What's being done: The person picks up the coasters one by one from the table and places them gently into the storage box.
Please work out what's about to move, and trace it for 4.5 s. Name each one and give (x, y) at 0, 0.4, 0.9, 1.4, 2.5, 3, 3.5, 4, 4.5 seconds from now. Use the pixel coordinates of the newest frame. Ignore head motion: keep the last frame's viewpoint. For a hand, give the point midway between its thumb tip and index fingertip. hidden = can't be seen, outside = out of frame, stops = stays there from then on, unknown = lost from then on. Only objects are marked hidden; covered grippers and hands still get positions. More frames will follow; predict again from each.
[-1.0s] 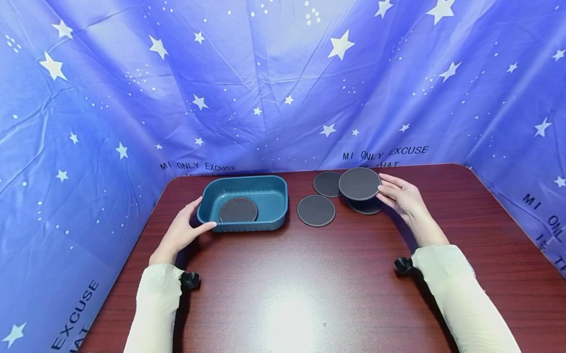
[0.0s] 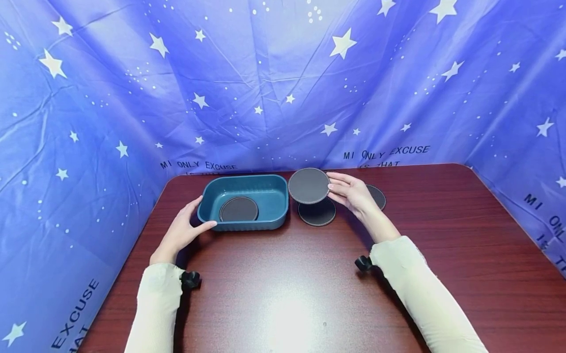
round black coaster: (309, 185) (286, 187) (260, 191) (244, 201) (235, 211) stops
right hand: (333, 180) (310, 180) (283, 184) (262, 193) (250, 203) (259, 203) (299, 197) (339, 188) (369, 181)

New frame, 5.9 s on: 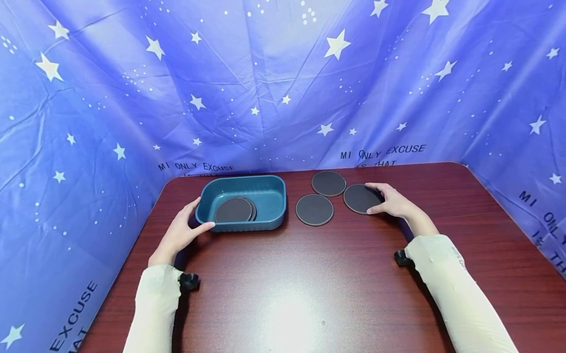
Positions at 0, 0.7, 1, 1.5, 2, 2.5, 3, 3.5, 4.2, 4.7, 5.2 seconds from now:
round black coaster: (363, 198) (362, 195) (363, 196) (363, 196) (364, 194) (357, 192) (343, 192) (329, 190) (312, 182) (293, 181) (272, 188)
right hand: (371, 198) (375, 195) (378, 194) (384, 193) (384, 191) (379, 189) (365, 187) (350, 186) (334, 179) (316, 177) (292, 182)

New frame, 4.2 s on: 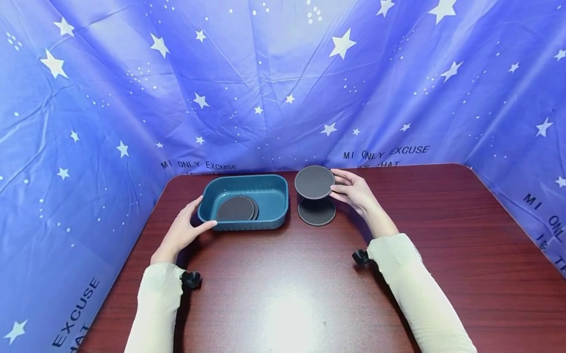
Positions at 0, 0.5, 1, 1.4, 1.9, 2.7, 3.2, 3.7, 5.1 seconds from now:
round black coaster: (315, 182) (296, 181) (274, 188) (258, 195) (249, 202) (239, 207) stops
right hand: (337, 179) (319, 177) (295, 182) (279, 188) (265, 194) (254, 203) (251, 202) (256, 196) (321, 186)

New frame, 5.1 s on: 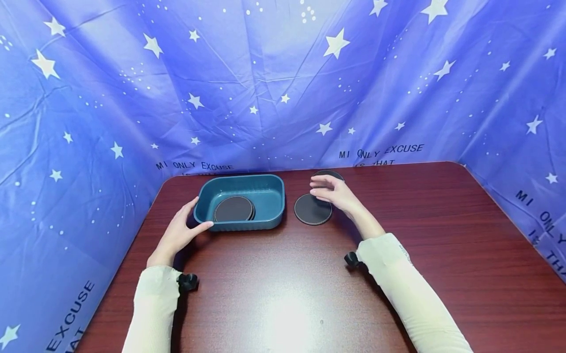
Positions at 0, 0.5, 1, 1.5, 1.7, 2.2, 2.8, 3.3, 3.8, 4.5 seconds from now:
round black coaster: (313, 209) (313, 209) (313, 209) (311, 211) (310, 212) (310, 212) (306, 216) stops
right hand: (317, 185) (329, 187) (329, 199) (327, 204) (326, 205) (324, 209) (319, 207) (316, 214) stops

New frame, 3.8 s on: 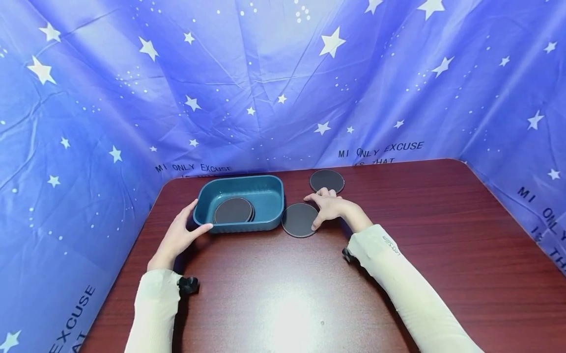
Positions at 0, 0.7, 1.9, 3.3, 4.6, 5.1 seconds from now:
round black coaster: (300, 220) (302, 218) (303, 212) (233, 202) (232, 210) (232, 210)
right hand: (313, 216) (313, 214) (321, 200) (251, 195) (275, 186) (321, 168)

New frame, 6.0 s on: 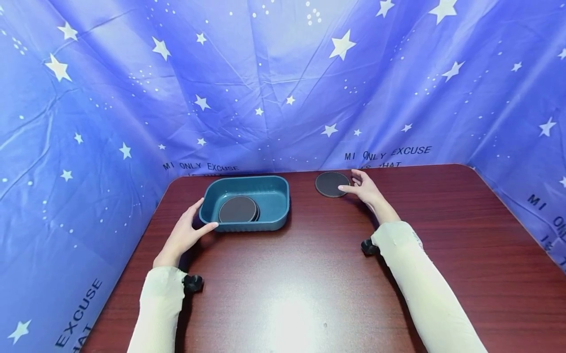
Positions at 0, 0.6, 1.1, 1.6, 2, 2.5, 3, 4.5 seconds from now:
round black coaster: (333, 184) (333, 184) (332, 182) (328, 188) (329, 186) (325, 173) (300, 173) (237, 208)
right hand: (351, 178) (345, 182) (346, 181) (347, 186) (348, 183) (346, 171) (322, 170) (256, 202)

